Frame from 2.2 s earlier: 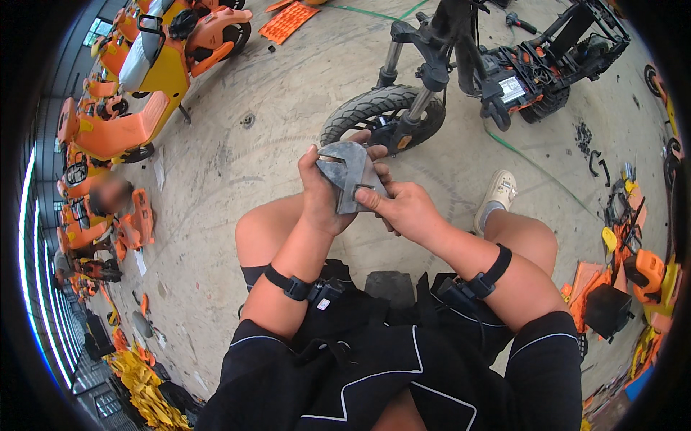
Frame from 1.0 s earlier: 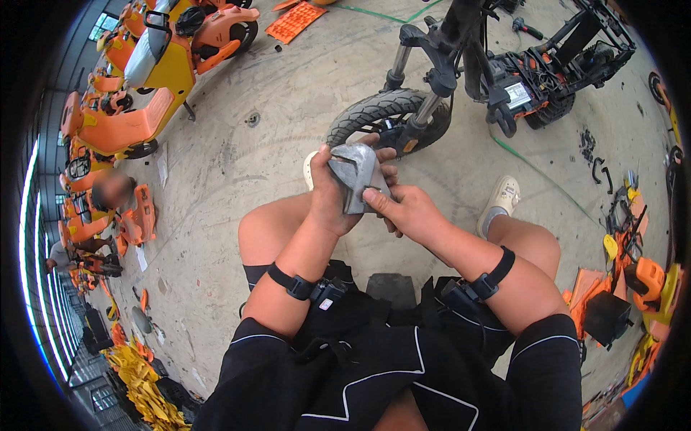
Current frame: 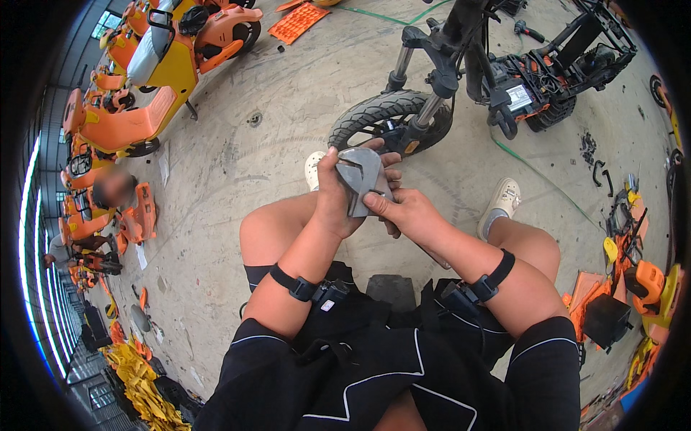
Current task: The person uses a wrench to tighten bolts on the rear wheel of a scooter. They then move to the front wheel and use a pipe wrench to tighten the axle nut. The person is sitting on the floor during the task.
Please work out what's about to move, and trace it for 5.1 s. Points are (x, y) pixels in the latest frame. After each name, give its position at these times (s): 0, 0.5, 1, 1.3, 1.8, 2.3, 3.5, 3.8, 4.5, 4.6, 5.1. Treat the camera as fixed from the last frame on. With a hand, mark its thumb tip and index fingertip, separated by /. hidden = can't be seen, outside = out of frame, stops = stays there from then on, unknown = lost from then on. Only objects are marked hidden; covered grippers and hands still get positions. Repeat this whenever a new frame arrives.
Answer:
left hand: (328, 144)/(382, 143) (327, 146)/(380, 143) (327, 143)/(379, 142) (329, 144)/(380, 142) (329, 145)/(380, 145) (328, 145)/(380, 144) (331, 145)/(380, 143) (331, 142)/(376, 140) (330, 144)/(372, 138) (331, 142)/(367, 136) (364, 149)/(368, 144)
right hand: (369, 195)/(383, 220) (372, 196)/(383, 220) (375, 195)/(381, 218) (369, 195)/(377, 217) (367, 195)/(377, 217) (373, 196)/(376, 215) (372, 196)/(375, 216) (368, 193)/(374, 217) (372, 195)/(376, 213) (374, 191)/(376, 210) (375, 188)/(382, 203)

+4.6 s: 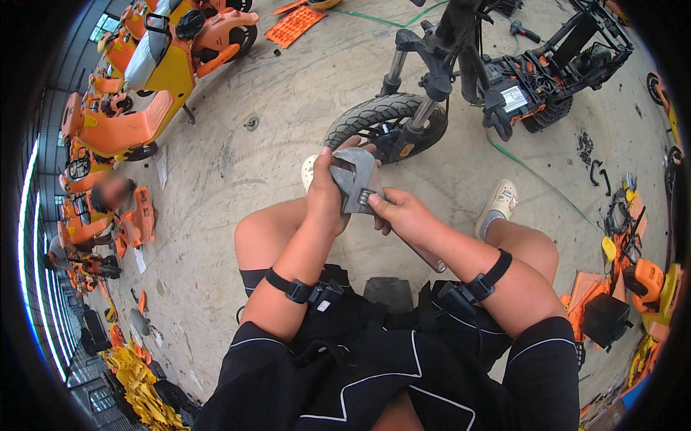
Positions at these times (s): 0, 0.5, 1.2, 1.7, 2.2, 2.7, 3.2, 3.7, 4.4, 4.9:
large steel adjustable wrench: (366, 183) (374, 180) (377, 169) (396, 146) (391, 154) (393, 173) (383, 176) (384, 180) (384, 185) (388, 185)
left hand: (324, 146)/(361, 140) (357, 153)/(362, 148) (361, 147)/(354, 150) (382, 122)/(380, 136) (379, 130)/(378, 145) (380, 147)/(378, 165) (369, 149)/(372, 166) (374, 157)/(370, 172) (369, 159)/(371, 176) (379, 164)/(373, 176)
right hand: (368, 194)/(371, 214) (369, 191)/(377, 207) (371, 180)/(383, 196) (393, 157)/(401, 175) (394, 164)/(399, 184) (389, 184)/(393, 198) (383, 187)/(387, 204) (378, 191)/(384, 208) (382, 198)/(385, 213) (379, 197)/(380, 211)

